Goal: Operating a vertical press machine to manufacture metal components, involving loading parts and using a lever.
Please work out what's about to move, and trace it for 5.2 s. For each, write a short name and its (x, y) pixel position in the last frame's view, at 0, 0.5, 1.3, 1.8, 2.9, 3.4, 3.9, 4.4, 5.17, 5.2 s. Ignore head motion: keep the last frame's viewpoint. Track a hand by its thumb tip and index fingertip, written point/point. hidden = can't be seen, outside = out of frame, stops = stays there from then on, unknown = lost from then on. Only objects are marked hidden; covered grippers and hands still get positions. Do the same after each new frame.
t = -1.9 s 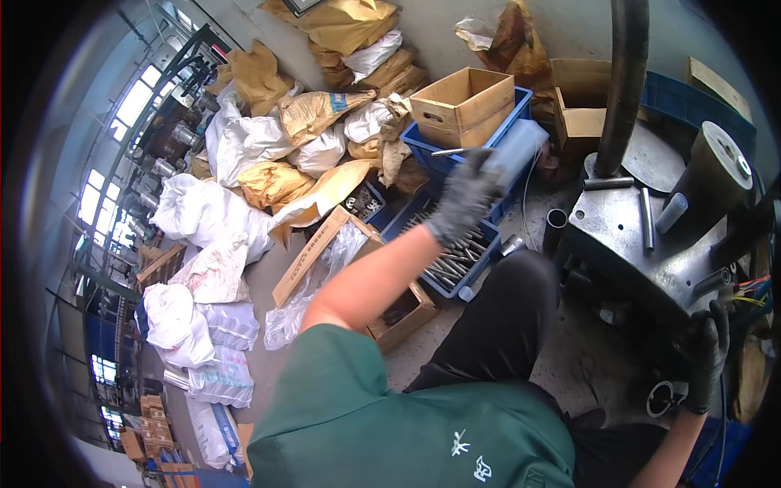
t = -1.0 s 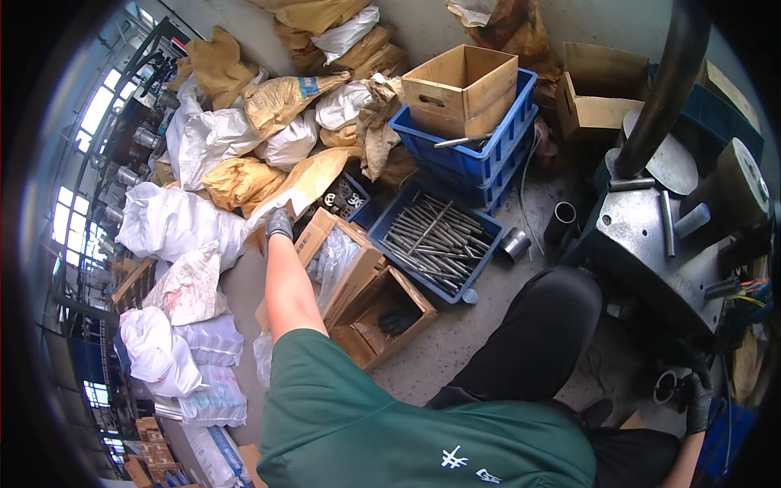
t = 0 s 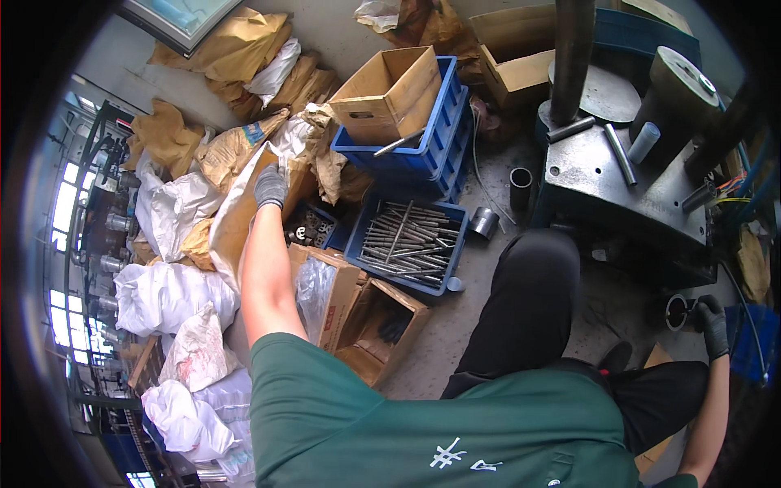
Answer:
tan and white woven sack: (242, 213) (280, 232) (280, 232) (280, 232) hidden hidden hidden hidden hidden hidden
stepped steel shaft: hidden hidden (402, 237) (556, 149) (667, 148) (687, 204) (687, 225) (691, 233) (705, 240) (706, 241)
small steel collar ring: hidden hidden hidden hidden hidden hidden (732, 199) (735, 203) (733, 218) (734, 219)
left hand: (283, 164)/(278, 165) (355, 187)/(348, 184) (412, 251)/(410, 246) (524, 139)/(533, 124) (668, 173)/(665, 162) (680, 210)/(677, 220) (680, 230)/(673, 238) (684, 242)/(676, 249) (688, 247)/(679, 255) (687, 247)/(678, 255)
right hand: (701, 303)/(699, 302) (693, 298)/(691, 290) (685, 292)/(684, 282) (674, 261)/(684, 219) (701, 195)/(712, 179) (696, 195)/(702, 183) (722, 209)/(719, 194) (734, 218)/(736, 206) (738, 225)/(742, 210) (742, 228)/(743, 212)

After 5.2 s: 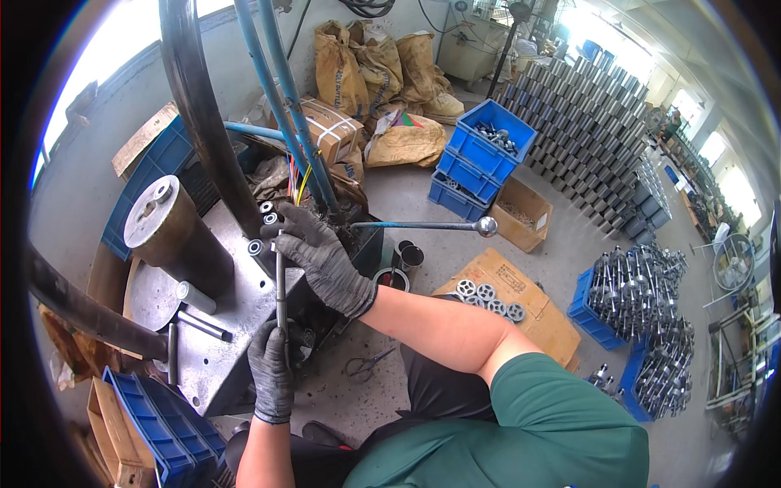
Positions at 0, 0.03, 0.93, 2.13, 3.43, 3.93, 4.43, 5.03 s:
stepped steel shaft: (281, 299) (281, 299) (499, 264) (525, 307) (515, 313) (516, 312) (515, 302) (527, 301)
small steel collar ring: (276, 242) (276, 242) (501, 262) hidden hidden hidden hidden (521, 298)
left hand: (279, 327)/(293, 326) (278, 327)/(292, 327) (249, 298)/(244, 296) stops
right hand: (281, 240)/(275, 220) (284, 237)/(278, 218) (480, 268)/(479, 270) (513, 297)/(514, 308) (500, 321)/(521, 306) (500, 320)/(517, 307) (500, 314)/(515, 306) (544, 306)/(545, 302)

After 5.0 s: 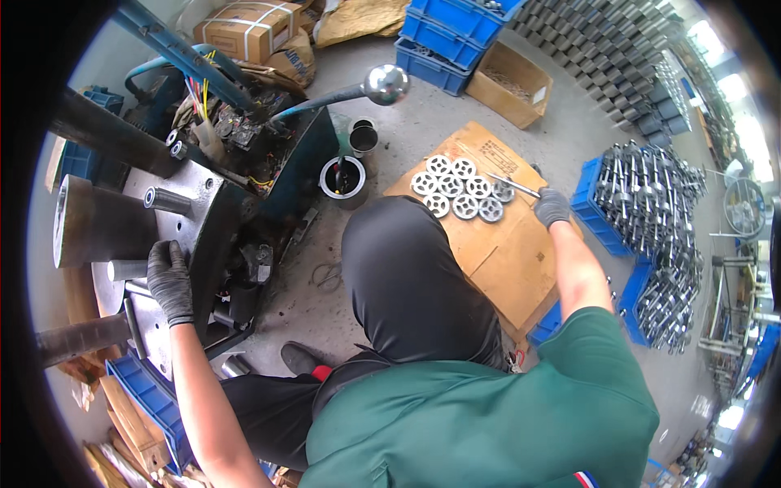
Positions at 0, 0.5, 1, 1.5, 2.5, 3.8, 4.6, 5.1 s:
stepped steel shaft: (520, 188) (501, 219) (498, 221) (500, 221) (489, 234) (526, 211) (563, 182) (760, 293)
small steel collar ring: (512, 184) (509, 205) hidden hidden hidden (534, 209) hidden hidden
cluster of spoked metal wheels: (481, 203) (481, 203) (481, 203) (481, 203) (480, 211) (474, 225) stops
right hand: (540, 196)/(542, 192) (493, 228)/(502, 223) (503, 198)/(511, 209) (505, 194)/(499, 197) (496, 204)/(498, 213) (537, 194)/(535, 192) (564, 194)/(565, 191) (749, 185)/(750, 205)

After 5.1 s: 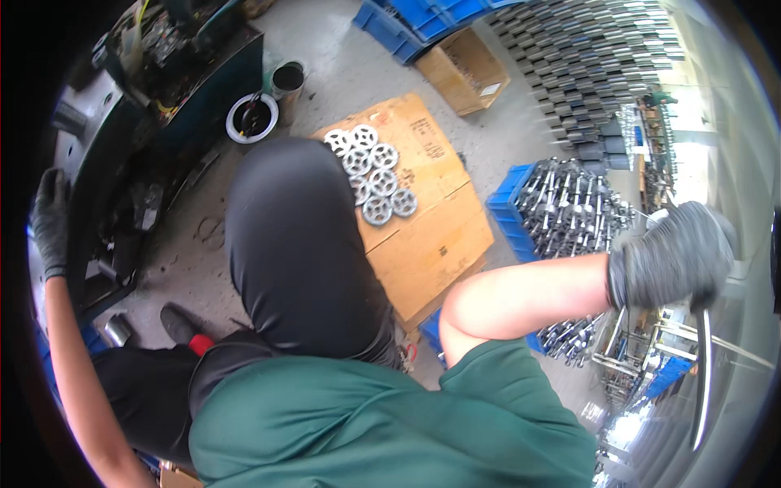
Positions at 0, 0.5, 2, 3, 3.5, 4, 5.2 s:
stepped steel shaft: (704, 342) (703, 305) (425, 193) (419, 182) (397, 141) (392, 132) (387, 203)
small steel collar ring: hidden hidden (433, 190) (420, 181) (397, 130) (391, 124) (388, 200)
cluster of spoked metal wheels: (383, 200) (383, 200) (394, 198) (387, 203) (371, 187) (366, 184) (365, 209)
left hand: (60, 187)/(56, 172) (63, 190)/(61, 172) (64, 173)/(62, 172) stops
right hand: (715, 239)/(711, 258) (711, 203)/(708, 220) (408, 206)/(416, 181) (399, 194)/(401, 192) (386, 180)/(395, 177) (390, 176)/(397, 169) (381, 211)/(383, 211)

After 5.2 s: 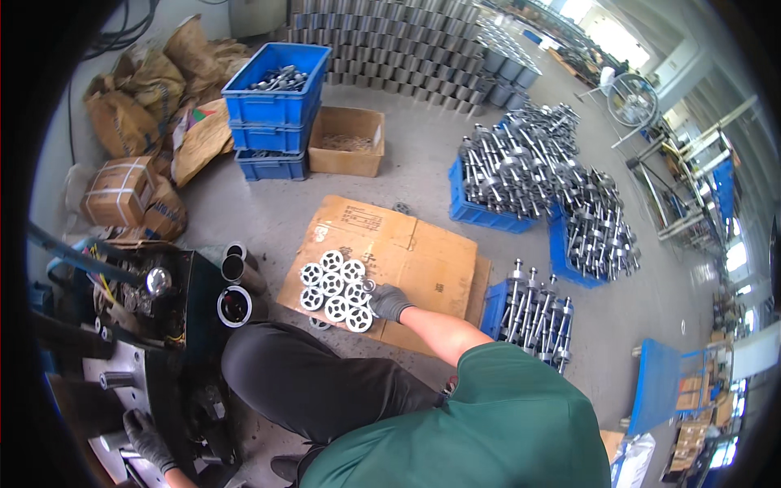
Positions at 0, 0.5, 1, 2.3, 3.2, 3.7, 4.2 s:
stepped steel shaft: (370, 288) (398, 276) (442, 288) (157, 449) (217, 440) (167, 427) (185, 439)
small steel collar ring: (369, 285) (404, 254) (454, 272) (153, 448) (208, 427) (161, 426) (177, 440)
spoked metal wheel: hidden hidden (402, 318) (188, 468) (238, 476) (211, 437) (235, 441)
cluster of spoked metal wheels: (355, 306) (350, 292) (376, 302) outside stops
left hand: (136, 411)/(131, 407) (136, 412)/(132, 409) (137, 410)/(136, 410) outside/(196, 483) outside/(194, 484) (205, 430)/(184, 415) (211, 434)/(214, 433)
right hand: (369, 298)/(372, 295) (376, 293)/(375, 303) (411, 309)/(405, 312) (182, 475)/(176, 461) (215, 471)/(213, 466) (189, 451)/(173, 423) (207, 413)/(196, 396)

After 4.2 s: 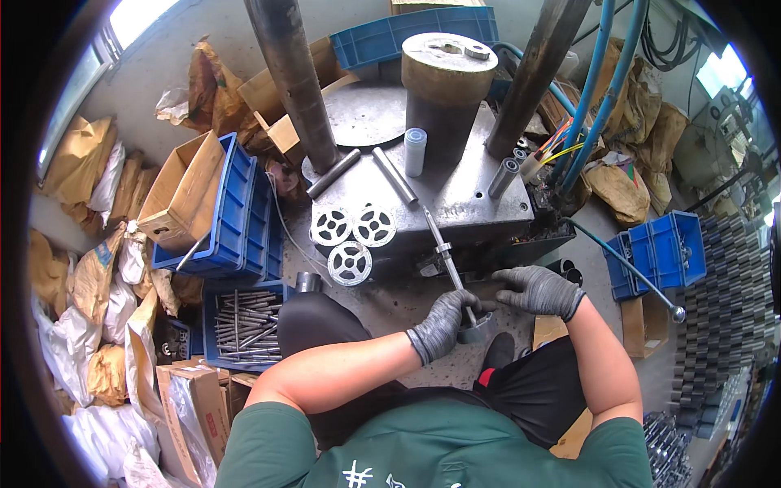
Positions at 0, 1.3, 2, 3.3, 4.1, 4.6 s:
stepped steel shaft: (448, 260) (418, 207) outside outside outside outside
small steel collar ring: (443, 249) (428, 227) outside outside outside outside
spoked metal wheel: (476, 328) (454, 279) (426, 48) (447, 44) (459, 45) (460, 46)
blue press lever with ball knob: (628, 266) (628, 266) (628, 266) (594, 257) (604, 268) (599, 278)
left hand: (473, 299)/(476, 303) (459, 260)/(458, 262) (431, 13)/(433, 20) (456, 14)/(448, 23) (467, 9)/(459, 9) (468, 8)/(463, 11)
right hand: (500, 298)/(498, 275) (505, 301)/(499, 295) (490, 294)/(475, 288) (615, 297)/(620, 287) (621, 335)/(621, 328) (608, 341)/(613, 339)

